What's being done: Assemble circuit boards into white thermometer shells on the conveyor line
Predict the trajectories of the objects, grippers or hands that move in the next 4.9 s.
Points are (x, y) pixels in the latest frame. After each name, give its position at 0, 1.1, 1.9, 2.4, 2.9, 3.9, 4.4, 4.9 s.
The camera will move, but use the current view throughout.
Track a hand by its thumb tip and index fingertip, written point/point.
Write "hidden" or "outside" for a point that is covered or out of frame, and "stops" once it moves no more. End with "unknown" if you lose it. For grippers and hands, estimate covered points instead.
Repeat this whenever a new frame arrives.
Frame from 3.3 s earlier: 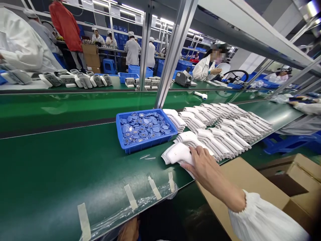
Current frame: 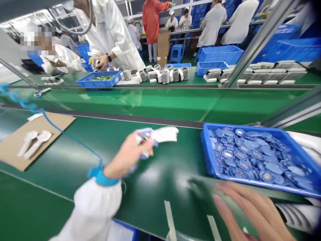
white thermometer shell half: hidden outside outside hidden hidden outside (187, 221) (191, 210)
thermometer body with circuit board and display: (154, 137) (205, 209) (213, 209) (226, 222) (215, 220) outside (175, 192) (180, 202)
left hand: (154, 137)/(151, 137) (200, 218)/(202, 209) (210, 209)/(205, 201) (203, 197)/(209, 214) (222, 223)/(217, 210) outside/(222, 236) (169, 202)/(167, 188) (185, 190)/(179, 188)
right hand: (215, 196)/(212, 181) outside (267, 223)/(261, 220) unknown

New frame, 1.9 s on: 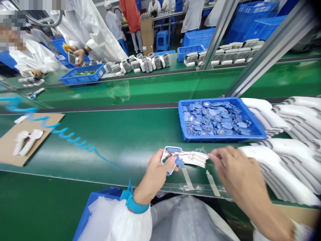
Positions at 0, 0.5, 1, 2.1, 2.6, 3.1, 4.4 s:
white thermometer shell half: (268, 159) hidden hidden (182, 170) (153, 158) (151, 147) (181, 159)
thermometer body with circuit board and display: (181, 158) (188, 163) (179, 162) (183, 175) (154, 153) (155, 156) (174, 169)
small blue oval cap: hidden hidden hidden hidden hidden (190, 127) (190, 152)
left hand: (177, 157)/(176, 156) (173, 151)/(179, 163) (180, 160)/(184, 158) (194, 181)/(187, 174) (150, 160)/(148, 151) (157, 146)/(156, 149) (180, 162)/(181, 150)

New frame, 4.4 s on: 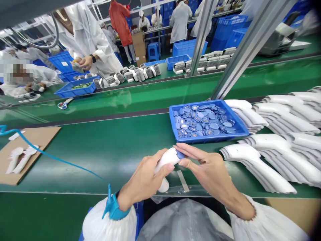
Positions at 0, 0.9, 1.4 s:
white thermometer shell half: (168, 161) (174, 175) (166, 175)
left hand: (171, 164)/(173, 153) (164, 152)/(159, 168) (156, 142)/(158, 158)
right hand: (179, 158)/(175, 146) (175, 178)/(171, 171) (167, 178)/(168, 182)

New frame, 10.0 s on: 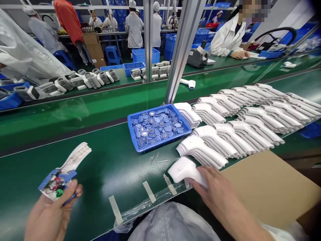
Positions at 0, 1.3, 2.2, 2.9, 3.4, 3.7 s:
thermometer body with circuit board and display: (64, 174) (98, 178) (97, 184) (123, 191) (124, 199) (121, 190)
white thermometer shell half: (188, 170) (205, 142) (173, 165) (168, 183) stops
left hand: (81, 184)/(72, 177) (114, 195)/(101, 179) (91, 191)/(100, 187) (124, 199)/(122, 189) (125, 198)/(128, 194) (118, 194)/(117, 186)
right hand: (192, 176)/(197, 173) (207, 149)/(215, 149) (168, 166)/(169, 162) (135, 179)/(132, 177) (130, 185)/(136, 197) (152, 159)/(153, 159)

